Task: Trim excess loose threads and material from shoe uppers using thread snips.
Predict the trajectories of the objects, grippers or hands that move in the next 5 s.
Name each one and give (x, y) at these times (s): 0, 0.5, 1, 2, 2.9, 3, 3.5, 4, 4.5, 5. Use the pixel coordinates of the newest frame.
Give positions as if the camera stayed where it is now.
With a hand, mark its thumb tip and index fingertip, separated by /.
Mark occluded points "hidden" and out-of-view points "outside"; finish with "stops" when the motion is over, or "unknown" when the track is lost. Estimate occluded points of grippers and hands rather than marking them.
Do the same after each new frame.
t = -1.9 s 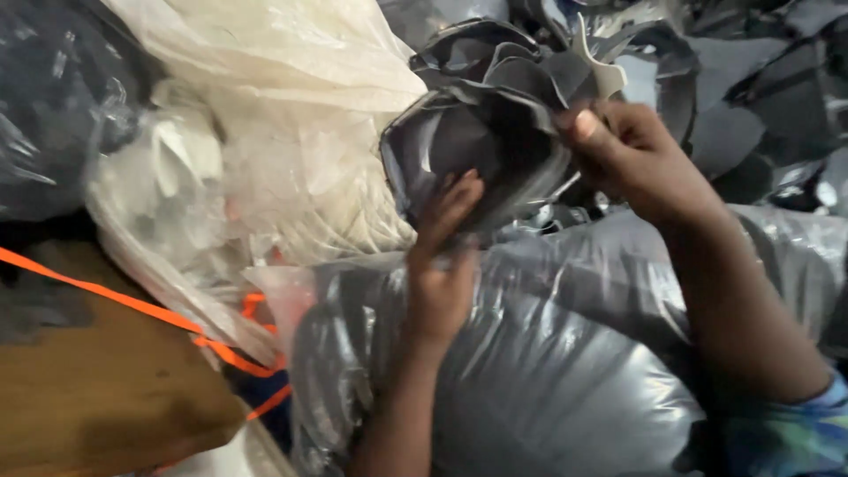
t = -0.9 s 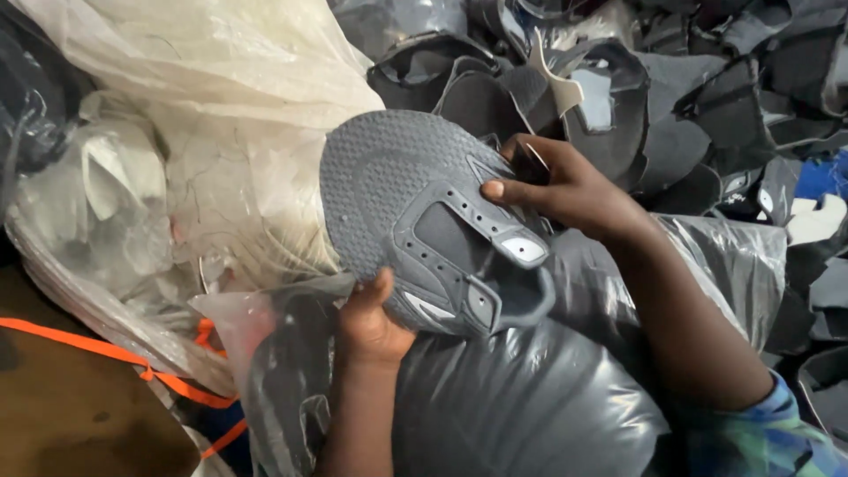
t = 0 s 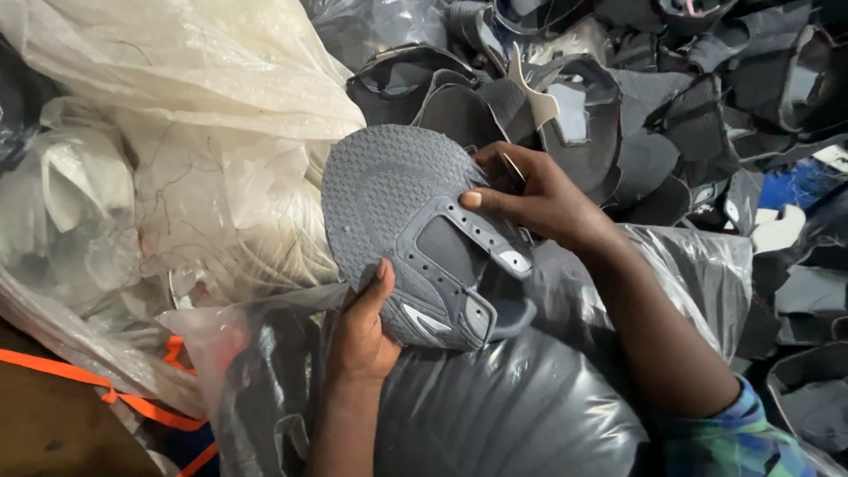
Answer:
grey shoe upper: (421, 235) (419, 226) (384, 224) (392, 211) (396, 216) (395, 218) (393, 212) (378, 226) (384, 199) (400, 233)
thread snips: (511, 166) (519, 155) (420, 231) (428, 229) (435, 238) (438, 234) (414, 308) (521, 132) (434, 244) (515, 162)
left hand: (384, 267)/(403, 238) (380, 255)/(386, 242) (368, 249)/(379, 249) (413, 269)/(399, 240) (367, 253)/(353, 222) (367, 254)/(351, 223) (422, 284)/(392, 239) (372, 260)/(355, 217) (391, 262)/(385, 221) (359, 264)/(346, 217)
right hand: (465, 203)/(465, 173) (471, 170)/(468, 162) (430, 253)/(423, 215) (430, 243)/(433, 216) (444, 251)/(445, 233) (447, 244)/(450, 228) (428, 312)/(427, 292) (507, 137)/(523, 115) (431, 255)/(426, 224) (487, 171)/(469, 153)

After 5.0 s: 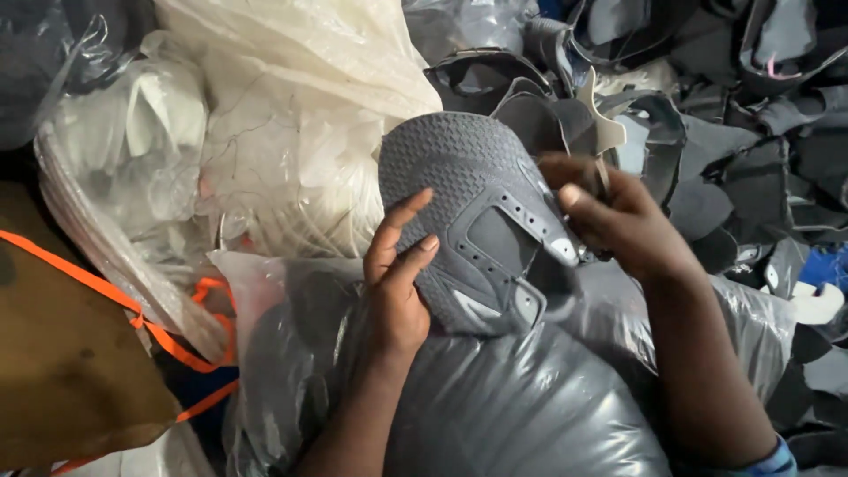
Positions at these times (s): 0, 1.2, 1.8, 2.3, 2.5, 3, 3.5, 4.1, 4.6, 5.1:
grey shoe upper: (474, 223) (486, 206) (463, 190) (444, 204) (485, 193) (482, 180) (483, 178) (506, 160) (502, 162) (516, 158)
thread snips: (602, 179) (582, 190) (514, 226) (545, 193) (562, 187) (575, 177) (578, 172) (611, 155) (607, 157) (599, 181)
left hand: (432, 242)/(429, 196) (431, 231)/(431, 226) (463, 247)/(463, 250) (461, 247)/(466, 244) (437, 240)/(437, 230) (384, 215)/(355, 194) (404, 208)/(410, 219) (447, 223)/(438, 213) (441, 220)/(429, 215) (475, 254)/(444, 203)
right hand: (573, 182)/(555, 162) (544, 224)/(539, 182) (502, 232)/(513, 208) (533, 206)/(535, 150) (533, 204)/(531, 160) (539, 201)/(536, 182) (544, 188)/(549, 192) (573, 159)/(574, 172) (569, 161)/(576, 170) (585, 145)/(572, 167)

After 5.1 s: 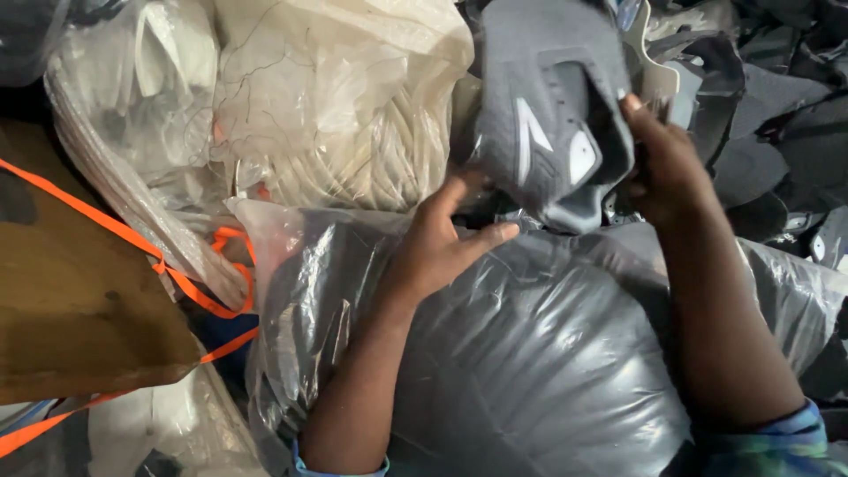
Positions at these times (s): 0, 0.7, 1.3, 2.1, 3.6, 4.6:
grey shoe upper: (554, 113) (547, 129) (506, 150) (500, 166) (476, 175) (471, 172)
thread snips: (649, 141) (633, 183) (608, 172) (498, 293) (548, 194) (589, 160)
left hand: (501, 218)/(471, 160) (464, 185)/(464, 207) (514, 198)/(421, 120) (450, 173)/(376, 127) (438, 169)/(381, 133) (408, 161)/(351, 126)
right hand: (636, 99)/(616, 125) (654, 121)/(643, 148) (553, 189)/(552, 170) (539, 282)/(489, 242) (526, 186)/(544, 126) (561, 179)/(558, 160)

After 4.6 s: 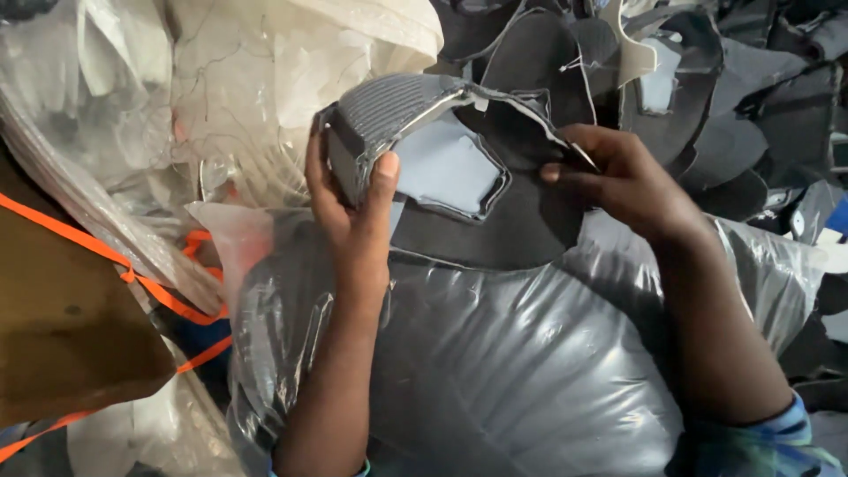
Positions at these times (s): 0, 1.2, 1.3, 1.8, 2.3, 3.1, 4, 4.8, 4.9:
grey shoe upper: (457, 170) (479, 234) (478, 237) (487, 248) (481, 255) (492, 255) (502, 220) (534, 131) (503, 156)
thread snips: (580, 156) (576, 216) (568, 219) (587, 222) (521, 253) (563, 202) (609, 168) (653, 129) (606, 151)
left hand: (388, 160)/(328, 121) (502, 242)/(508, 202) (514, 250)/(504, 214) (498, 235)/(489, 234) (497, 233)/(484, 233) (501, 224)/(483, 239) (448, 212)/(449, 191) (423, 200)/(434, 182) (425, 204)/(448, 185)
right hand: (551, 176)/(548, 157) (560, 241)/(544, 210) (552, 250)/(537, 221) (549, 234)/(546, 189) (525, 260)/(513, 233) (542, 233)/(557, 167) (565, 187)/(558, 162) (634, 150)/(658, 106) (589, 170)/(610, 118)

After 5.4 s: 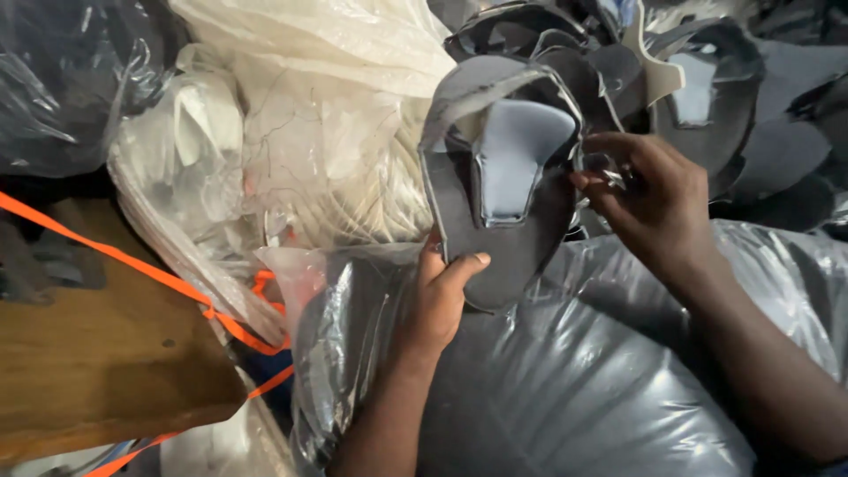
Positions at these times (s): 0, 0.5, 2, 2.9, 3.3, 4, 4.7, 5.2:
grey shoe upper: (504, 183) (540, 205) (579, 195) (472, 193) (502, 179) (545, 189) (515, 182) (504, 153)
thread snips: (607, 176) hidden hidden hidden (546, 242) (587, 189) hidden hidden
left hand: (480, 256)/(478, 219) (491, 259)/(492, 214) (512, 271)/(509, 214) (452, 249)/(440, 197) (465, 248)/(461, 197) (509, 271)/(500, 192) (475, 267)/(455, 205) (537, 294)/(475, 199)
right hand: (584, 183)/(594, 134) (580, 216)/(577, 170) (558, 254)/(556, 221) (696, 103)/(695, 91) (542, 254)/(532, 226) (549, 192)/(557, 113) (705, 94)/(699, 89) (574, 191)/(575, 112)

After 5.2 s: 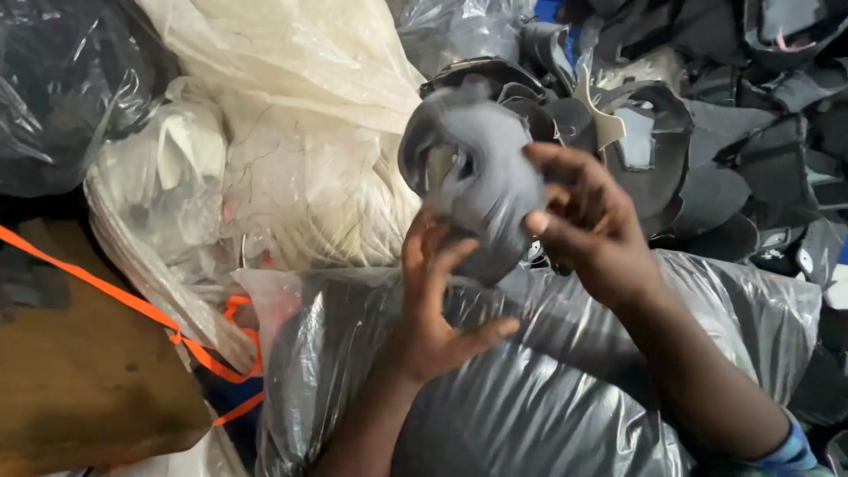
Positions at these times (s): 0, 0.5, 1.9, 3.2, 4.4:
grey shoe upper: (474, 183) (413, 234) (398, 235) (420, 225) hidden
thread snips: hidden (560, 208) (483, 238) (528, 219) hidden
left hand: (504, 310)/(449, 222) (434, 252)/(412, 237) (406, 254)/(385, 235) (381, 242)/(378, 231) (484, 254)/(480, 243)
right hand: (536, 218)/(536, 151) (517, 227)/(507, 198) (483, 253)/(480, 237) (502, 240)/(502, 209) outside

